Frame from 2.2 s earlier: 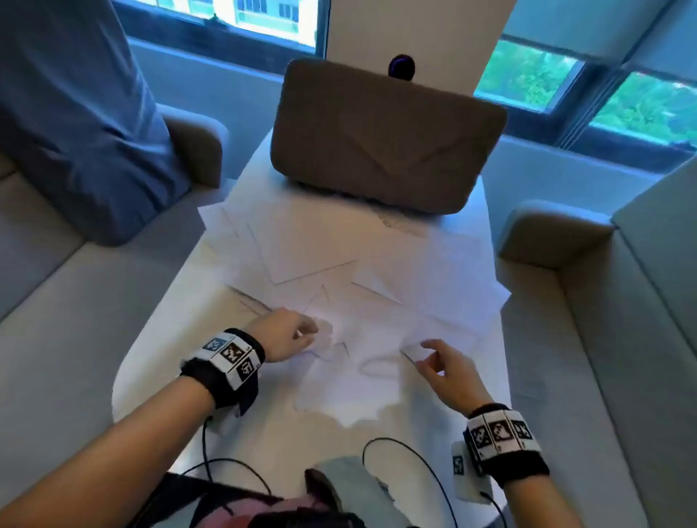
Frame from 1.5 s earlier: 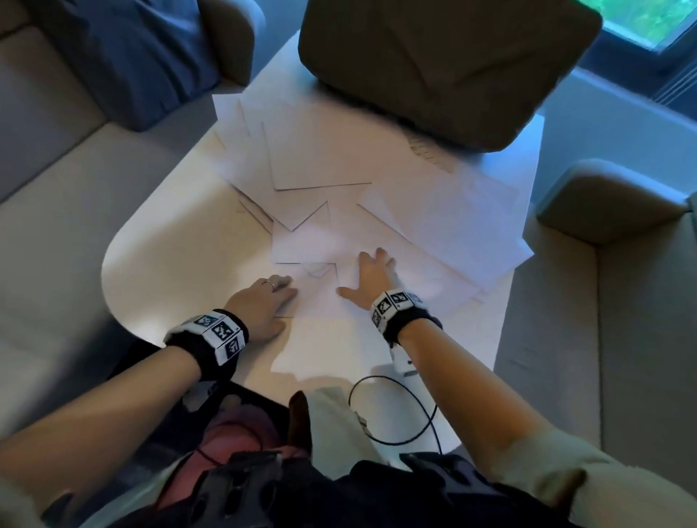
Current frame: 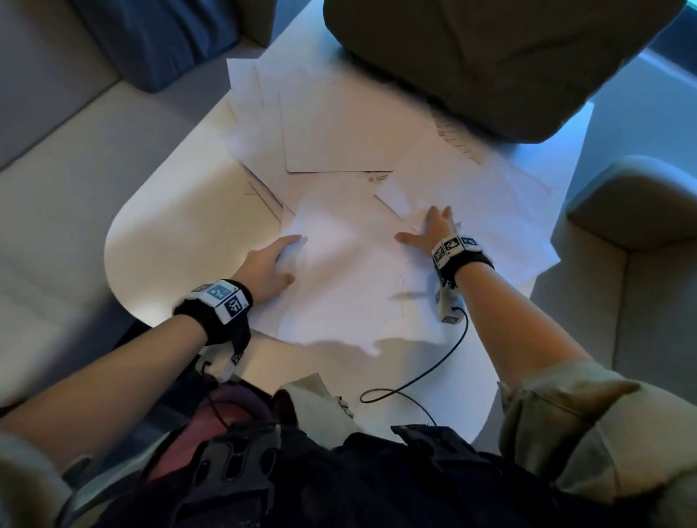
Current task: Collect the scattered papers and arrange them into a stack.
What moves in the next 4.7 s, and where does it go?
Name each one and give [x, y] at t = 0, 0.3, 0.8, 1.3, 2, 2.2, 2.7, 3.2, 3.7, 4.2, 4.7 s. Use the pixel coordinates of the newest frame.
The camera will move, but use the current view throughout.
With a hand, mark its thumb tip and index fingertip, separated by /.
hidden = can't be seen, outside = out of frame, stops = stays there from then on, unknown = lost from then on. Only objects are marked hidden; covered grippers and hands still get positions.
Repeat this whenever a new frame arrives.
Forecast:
white paper sheet: [468, 207] [468, 207] [468, 207] [468, 207] [453, 199] [452, 195] [438, 177] [435, 198] [493, 230] [273, 194] [172, 247]
left hand: [292, 275]/[298, 235] [293, 275]/[299, 239] [297, 277]/[307, 246] [299, 280]/[313, 266] [303, 264]/[317, 250] [303, 262]/[318, 251] [300, 268]/[309, 249] [289, 261]/[293, 252] [280, 283]/[286, 260] [250, 232]/[255, 229] [205, 256]/[205, 215]
right hand: [393, 238]/[430, 213] [412, 231]/[430, 205] [417, 243]/[432, 221] [420, 240]/[427, 228] [447, 206]/[467, 182] [448, 204]/[478, 168] [475, 158]/[474, 158] [448, 218]/[440, 209] [509, 231]/[483, 231] [390, 207]/[398, 193] [326, 261]/[337, 260]

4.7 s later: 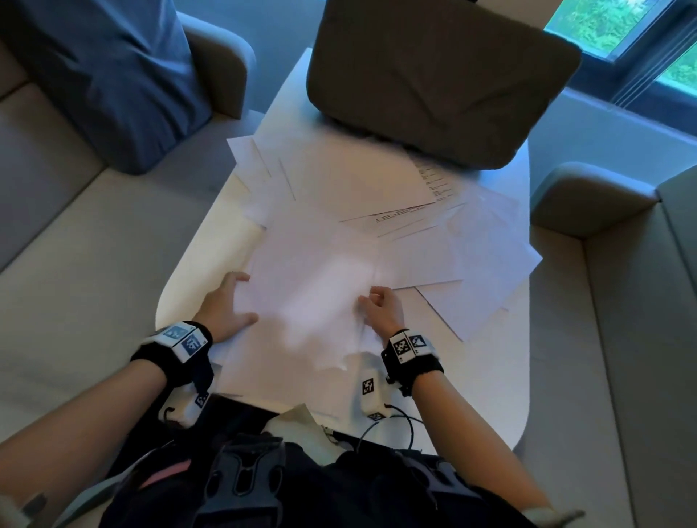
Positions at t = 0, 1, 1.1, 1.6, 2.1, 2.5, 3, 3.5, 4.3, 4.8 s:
white paper sheet: [303, 310] [336, 297] [336, 297] [336, 297] [336, 297] hidden hidden hidden hidden hidden
white paper sheet: [485, 272] [488, 256] [490, 257] [525, 229] [420, 249] [371, 264] [304, 257] [284, 286] stops
white paper sheet: hidden [387, 316] [387, 316] [387, 316] [387, 316] [387, 316] [387, 316] [387, 316] [378, 314] [405, 300]
left hand: [256, 316]/[247, 280] [258, 330]/[263, 306] [258, 330]/[264, 306] [283, 312]/[283, 294] [394, 270]/[358, 252] [331, 296]/[323, 275] [249, 289]/[245, 260] [231, 324]/[237, 294] [243, 341]/[255, 299] [243, 342]/[256, 298]
right hand: [361, 299]/[368, 296] [466, 301]/[482, 304] [481, 301]/[490, 297] [564, 288]/[560, 274] [492, 270]/[487, 288] [423, 304]/[420, 311] [406, 322]/[425, 311] [397, 321]/[425, 313] [409, 306]/[414, 306] [465, 292]/[455, 283]

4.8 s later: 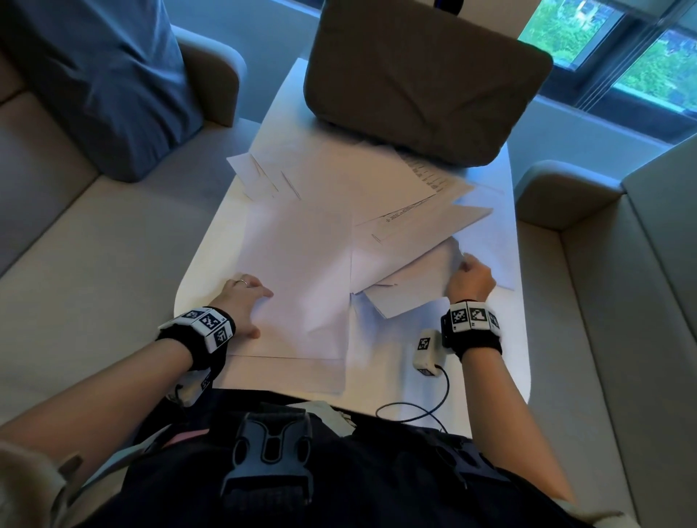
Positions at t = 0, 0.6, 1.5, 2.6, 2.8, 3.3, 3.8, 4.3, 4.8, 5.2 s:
white paper sheet: [414, 283] [526, 243] [374, 267] [289, 291] [289, 291] [289, 291] [289, 291] [289, 291] [289, 291] hidden
white paper sheets: [414, 240] [414, 240] hidden [410, 257] [406, 256] [411, 251] [413, 243] [492, 215] [321, 256] [286, 288]
left hand: [261, 332]/[270, 291] [273, 319]/[275, 289] [337, 243]/[322, 262] [251, 307]/[256, 284] [249, 307]/[254, 284] [250, 308]/[255, 285] [251, 308]/[255, 285] [250, 311]/[248, 285] [223, 277]/[226, 273] [243, 293]/[234, 284]
right hand: [469, 272]/[459, 265] [592, 257]/[600, 240] [405, 268]/[414, 247] [407, 275]/[411, 284] [410, 277]/[414, 281] [389, 266]/[409, 275] [390, 265]/[406, 259] [491, 267]/[481, 258] [367, 282]/[399, 261] [328, 295]/[353, 287]

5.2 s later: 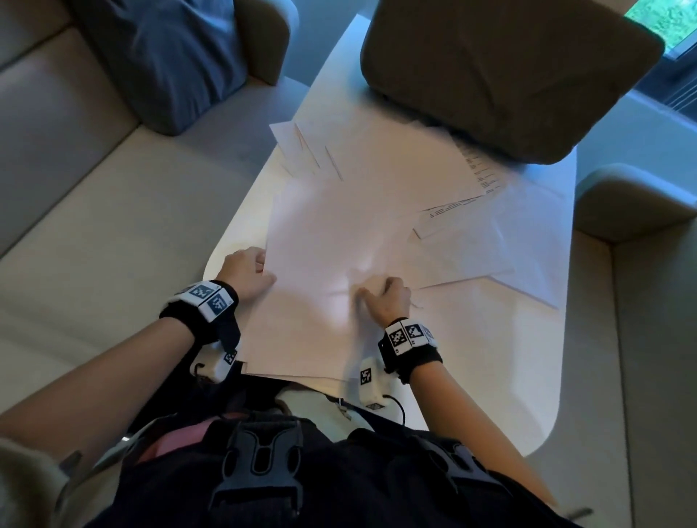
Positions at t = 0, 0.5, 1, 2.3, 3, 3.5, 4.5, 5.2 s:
white paper sheets: [321, 283] [371, 269] [507, 330] [524, 331] [524, 331] [524, 331] hidden hidden
white paper sheet: [403, 169] [403, 169] [403, 169] [436, 171] [495, 232] [550, 263] [503, 329] hidden
white paper sheet: hidden hidden hidden hidden [404, 188] [404, 188] [464, 211] [543, 301]
left hand: [273, 276]/[265, 264] [281, 278]/[283, 263] [341, 269]/[342, 256] [378, 214]/[383, 215] [415, 244]/[424, 211] [401, 266]/[389, 220] [424, 247]/[435, 241] [399, 267]/[417, 260]
right hand: [359, 289]/[385, 283] [425, 285]/[421, 276] [529, 357]/[533, 358] [486, 306]/[498, 295] [509, 251]/[501, 232] [580, 282]/[587, 276] [504, 272]/[492, 276] [518, 324]/[526, 324]

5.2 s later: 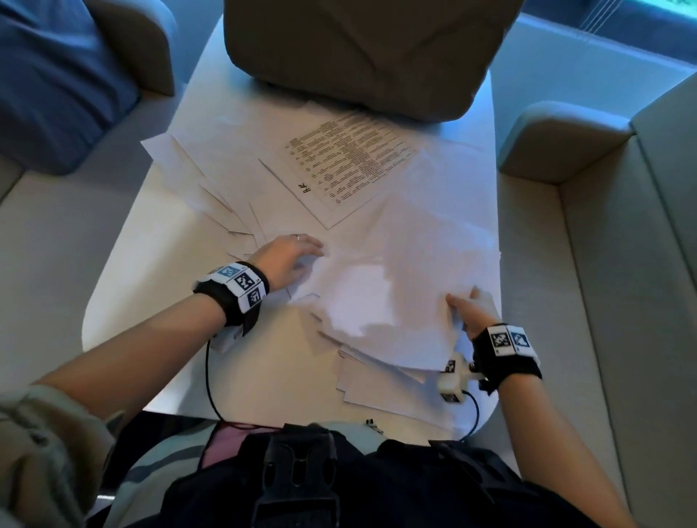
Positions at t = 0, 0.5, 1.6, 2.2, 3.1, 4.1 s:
white paper sheet: [408, 283] [426, 314] [426, 314] [426, 314] hidden hidden
printed paper sheet: [340, 161] [343, 161] [362, 184] [449, 203] [428, 304] [424, 304]
white paper sheet: hidden hidden hidden hidden [348, 180] [347, 204]
left hand: [304, 267]/[323, 254] [334, 237]/[331, 198] [355, 170]/[364, 171] [326, 174]/[321, 151] [322, 275]/[325, 253] [300, 262]/[306, 262]
right hand: [447, 297]/[453, 296] [443, 318]/[469, 289] [431, 256]/[457, 212] [496, 209]/[487, 212] [465, 336]/[488, 324] [427, 347]/[446, 307]

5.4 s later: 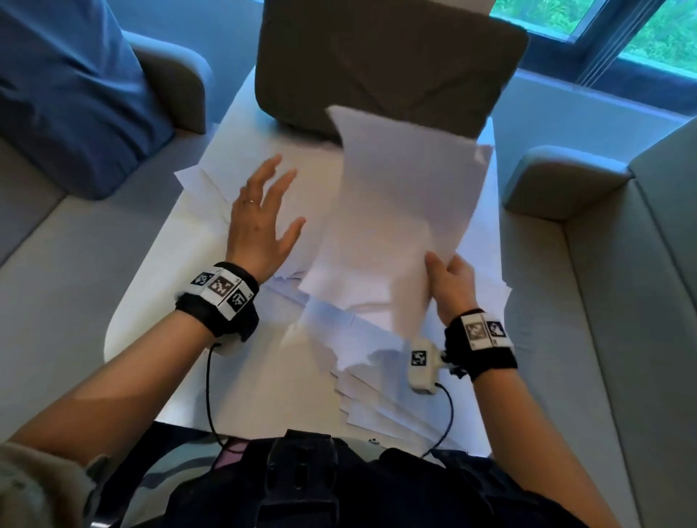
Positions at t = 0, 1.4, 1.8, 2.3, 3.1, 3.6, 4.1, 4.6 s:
white paper sheet: [397, 218] [429, 316] [429, 316] [429, 316] [429, 316] [429, 316] hidden hidden
white paper sheet: hidden [303, 200] [302, 201] [300, 193] [385, 210] [395, 232] [431, 324] [409, 365]
white paper sheet: hidden hidden hidden [305, 198] [381, 196] [390, 218] [357, 211] [465, 219]
left hand: [301, 217]/[289, 172] [299, 277]/[294, 243] [296, 274]/[284, 247] [299, 234]/[312, 232] [305, 197]/[284, 163] [314, 199]/[303, 216] [300, 181]/[299, 192] [382, 248]/[380, 255]
right hand: [428, 256]/[424, 253] [408, 320]/[416, 307] [386, 372]/[402, 319] [393, 346]/[409, 311] [441, 242]/[439, 256] [440, 301]/[445, 290] [462, 364]/[483, 356] [468, 282]/[455, 294]

